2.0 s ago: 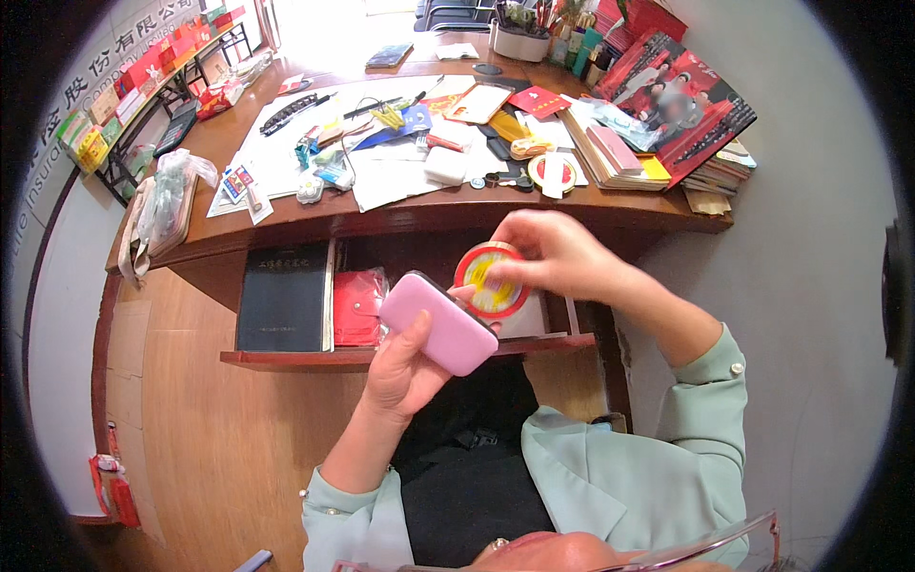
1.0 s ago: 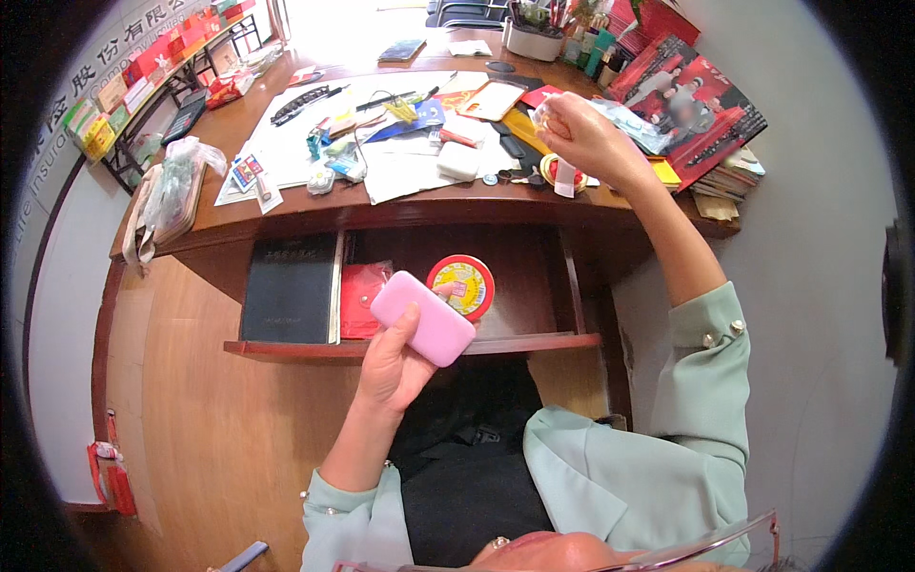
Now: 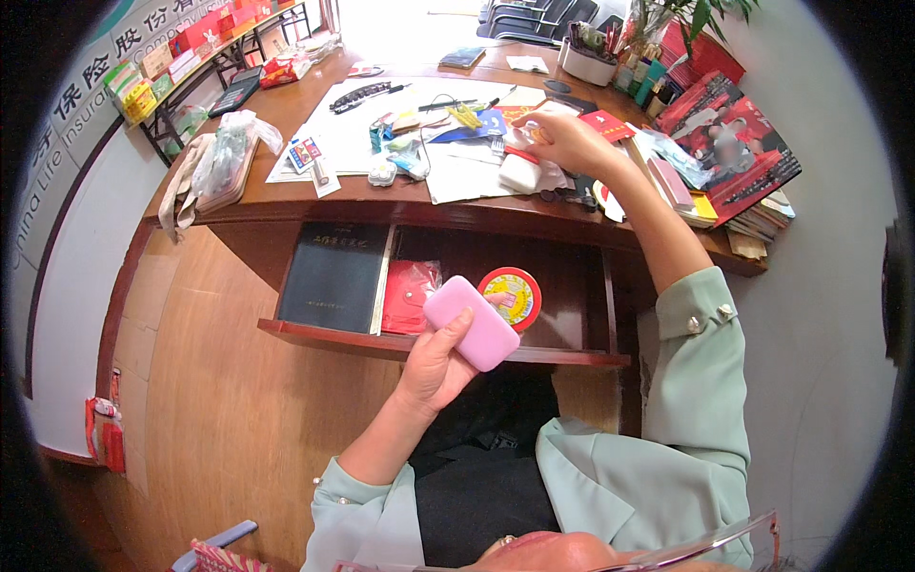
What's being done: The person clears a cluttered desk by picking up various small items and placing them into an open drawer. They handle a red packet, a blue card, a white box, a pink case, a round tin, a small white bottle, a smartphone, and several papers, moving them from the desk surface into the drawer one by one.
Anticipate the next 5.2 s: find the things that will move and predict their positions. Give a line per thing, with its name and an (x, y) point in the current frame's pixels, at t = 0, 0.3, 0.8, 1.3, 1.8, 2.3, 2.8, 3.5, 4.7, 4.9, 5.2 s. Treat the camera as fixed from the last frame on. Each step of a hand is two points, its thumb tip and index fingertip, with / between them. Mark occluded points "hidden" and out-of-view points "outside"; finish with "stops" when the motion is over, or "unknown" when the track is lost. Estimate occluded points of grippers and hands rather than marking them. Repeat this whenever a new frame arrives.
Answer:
pink case: (470, 323) (471, 322) (471, 320) (465, 320) (371, 310) (397, 307) (392, 304) (385, 300) (389, 298) stops
round red and yellow tin: (508, 300) (507, 300) (509, 299) (502, 293) (405, 269) (432, 273) (426, 269) (418, 264) (496, 279) (473, 307) (466, 319)
white rounded box: (519, 173) (519, 173) (519, 173) (511, 173) (503, 270) (489, 336) stops
small white bottle: hidden (517, 139) (571, 142) (552, 197) (527, 260) (496, 304) (483, 301) (490, 304) stops
small amber-gold bottle: (532, 134) (535, 139) (594, 152) (535, 178) (541, 267) (509, 306) (494, 290) (462, 280) stops
left hand: (464, 309)/(478, 289) (462, 307)/(478, 287) (463, 308)/(476, 288) (453, 307)/(465, 285) (354, 293)/(367, 271) (381, 285)/(395, 268) unknown
right hand: (526, 146)/(524, 124) (528, 145)/(529, 119) (585, 123)/(562, 125) (519, 187)/(531, 157) (523, 285)/(522, 250) (499, 326)/(487, 300) (486, 311)/(482, 284) (464, 296)/(461, 270) (499, 274)/(502, 265) (485, 301)/(485, 292) (493, 308)/(485, 294)

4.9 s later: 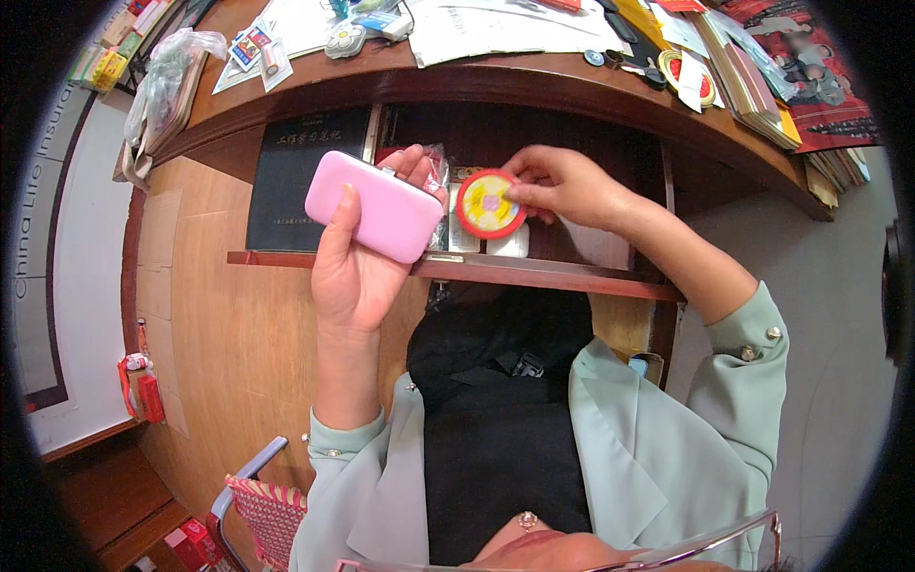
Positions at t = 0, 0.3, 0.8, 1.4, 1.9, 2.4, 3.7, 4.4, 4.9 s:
pink case: (373, 207) (374, 209) (462, 160) (518, 148) (503, 142) (472, 137) hidden hidden hidden
round red and yellow tin: (490, 203) (481, 219) stops
left hand: (342, 184)/(391, 156) (348, 186)/(392, 158) (375, 172)/(392, 138) (444, 174)/(443, 141) (440, 183)/(432, 150) (437, 191)/(429, 147) (435, 176)/(439, 146) (442, 217)/(448, 201) (409, 226)/(429, 177)
right hand: (506, 195)/(506, 182) (516, 205)/(506, 185) (497, 177)/(493, 170) (545, 143)/(544, 141) (530, 136)/(525, 133) (494, 115)/(484, 111) (450, 149)/(431, 137) (531, 188)/(512, 165) (567, 222)/(546, 195)

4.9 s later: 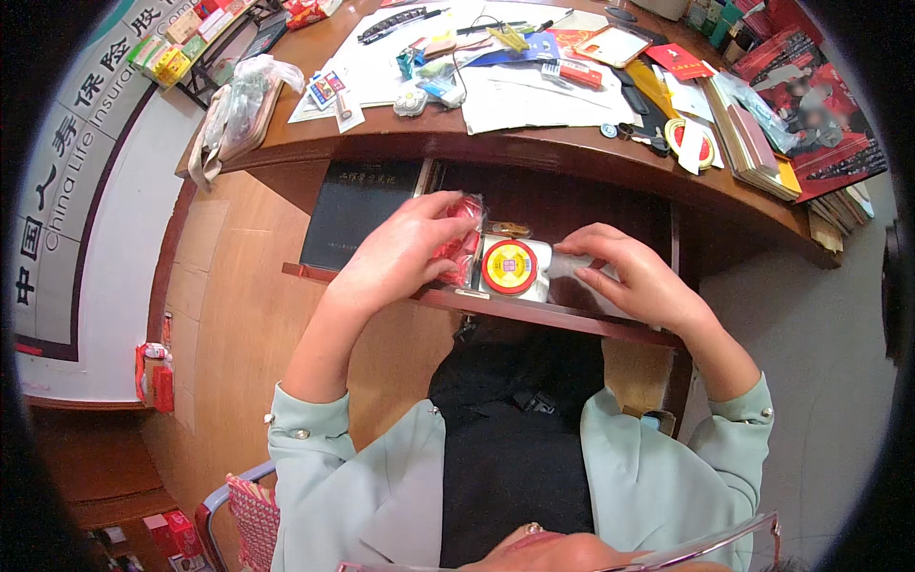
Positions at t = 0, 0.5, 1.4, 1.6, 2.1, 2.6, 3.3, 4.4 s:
narrow white blister pack: (346, 110) (346, 110) (346, 110) (346, 110) (346, 110) (344, 115) (541, 256) (571, 280)
small stack of colorful cards: (326, 90) (326, 90) (326, 90) (326, 90) (326, 90) (326, 90) (326, 90) (327, 56)
left hand: (447, 265)/(469, 226) (441, 269)/(433, 267) (478, 282)/(470, 276) (461, 256)/(457, 249) (348, 106)/(324, 112) (339, 128)/(327, 138) (446, 200)/(447, 175) (331, 65)/(324, 67)
right hand: (581, 272)/(565, 248) (556, 284)/(545, 246) (565, 257)/(558, 248) (561, 259)/(551, 249) (554, 280)/(539, 265) (557, 282)/(542, 267) (563, 249)/(546, 233) (579, 283)/(569, 266)

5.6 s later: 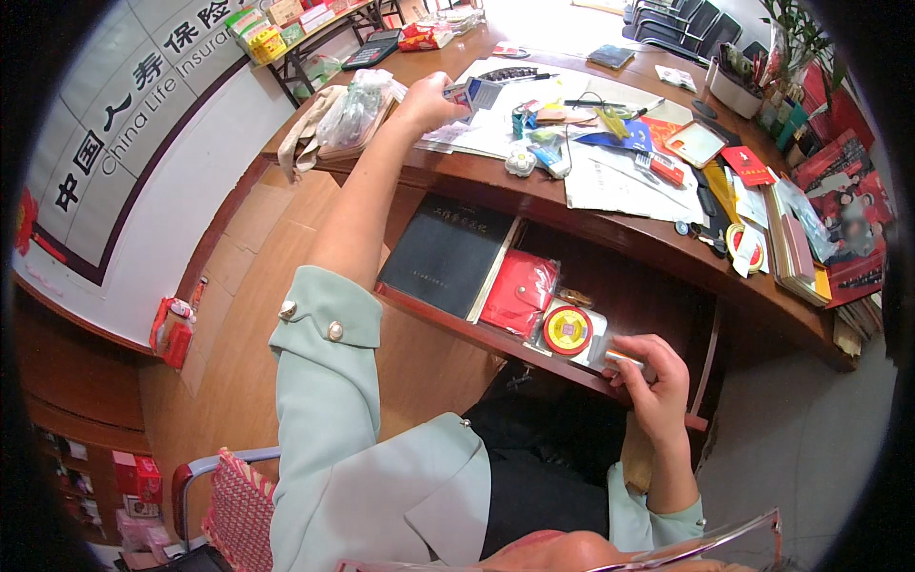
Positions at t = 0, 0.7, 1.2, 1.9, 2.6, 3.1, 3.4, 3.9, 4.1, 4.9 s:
narrow white blister pack: (619, 356) (621, 359) (622, 357) (620, 351) (622, 381) (632, 382) (634, 383) (633, 381) (631, 380) (652, 378)
small stack of colorful cards: (462, 94) (457, 94) (499, 95) (471, 103) (611, 308) (619, 315) (625, 317) (635, 319) (633, 318) (617, 318)
left hand: (469, 116)/(451, 98) (462, 103)/(450, 90) (501, 109)/(491, 92) (471, 112)/(463, 94) (589, 297)/(599, 287) (589, 289)/(607, 288) (604, 302)/(611, 290) (617, 317)/(625, 284) (621, 318)/(632, 290) (615, 298)/(625, 283)
right hand: (622, 362)/(618, 343) (623, 361)/(618, 344) (622, 362)/(619, 345) (634, 354)/(629, 341) (603, 313)/(605, 304) (616, 314)/(611, 310) (621, 316)/(618, 315) (635, 307)/(630, 304) (635, 307)/(630, 302) (658, 304)/(640, 288)

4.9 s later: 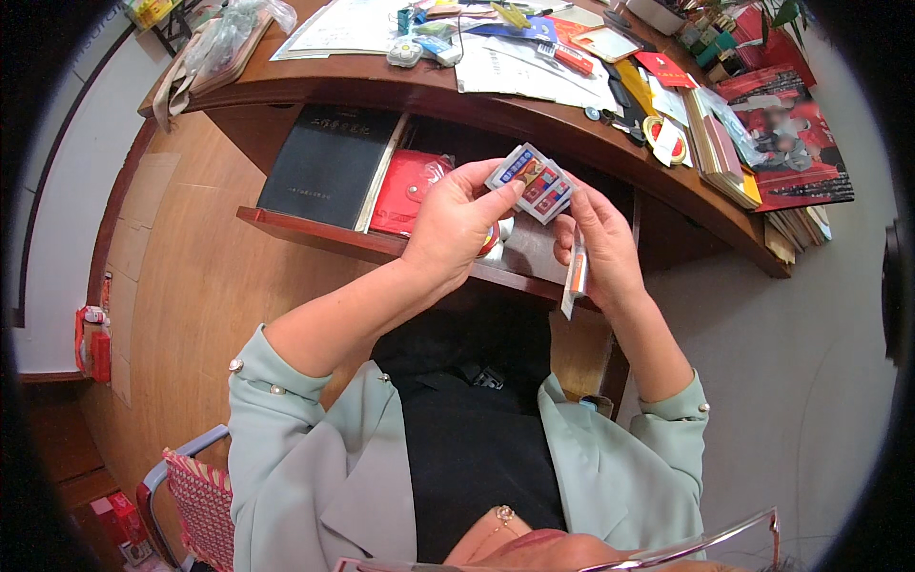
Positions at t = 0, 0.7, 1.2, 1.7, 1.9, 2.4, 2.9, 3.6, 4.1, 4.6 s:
narrow white blister pack: (576, 272) (578, 244) (524, 211) (475, 177) (464, 182) (496, 173) (508, 186) (445, 143) hidden hidden
small stack of colorful cards: (532, 183) (558, 175) (500, 156) (445, 138) (427, 139) stops
left hand: (522, 185)/(532, 170) (456, 146)/(464, 142) (413, 189)/(419, 188) (418, 199)/(421, 196) (415, 201)/(422, 199) (417, 198)/(424, 198) (418, 200)/(422, 198) (418, 203)/(423, 199) (415, 200)/(424, 197) (494, 353)/(439, 352)
right hand: (572, 192)/(550, 179) (557, 179)/(550, 186) (492, 160)/(498, 159) (452, 130)/(452, 132) (443, 136)/(445, 140) (491, 133)/(486, 131) (500, 174)/(506, 149) (479, 136)/(478, 126) (457, 155)/(455, 137) (489, 188)/(468, 165)

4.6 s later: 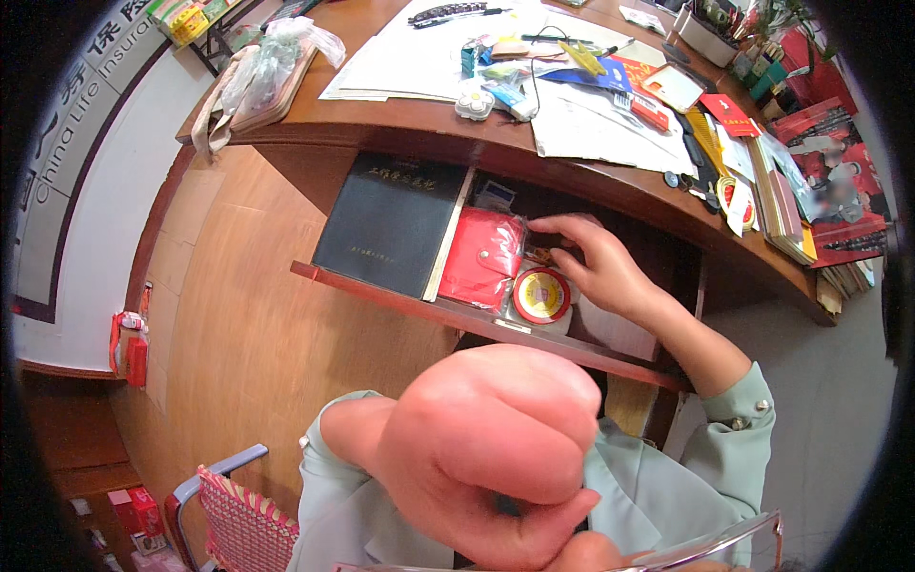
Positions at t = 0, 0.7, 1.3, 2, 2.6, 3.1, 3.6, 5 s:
blue and teal binder clips: (473, 57) (473, 57) (471, 45) (385, 61) (412, 183) (422, 223) (473, 256) (472, 278)
small brown metallic clip: (510, 50) (510, 50) (510, 50) (510, 50) (493, 40) (643, 23) (699, 124) (592, 230)
left hand: (588, 490)/(540, 490) (467, 66)/(443, 40) (481, 45)/(461, 50) (391, 49)/(406, 49) (418, 158)/(445, 152) (421, 192)/(449, 197) (472, 221)/(494, 227) (464, 244)/(487, 246)
right hand: (560, 251)/(538, 224) (644, 172)/(638, 177) (641, 170)/(635, 173) (598, 70)/(591, 60) (497, 48)/(490, 37) outside (689, 139)/(698, 124) (583, 243)/(577, 236)

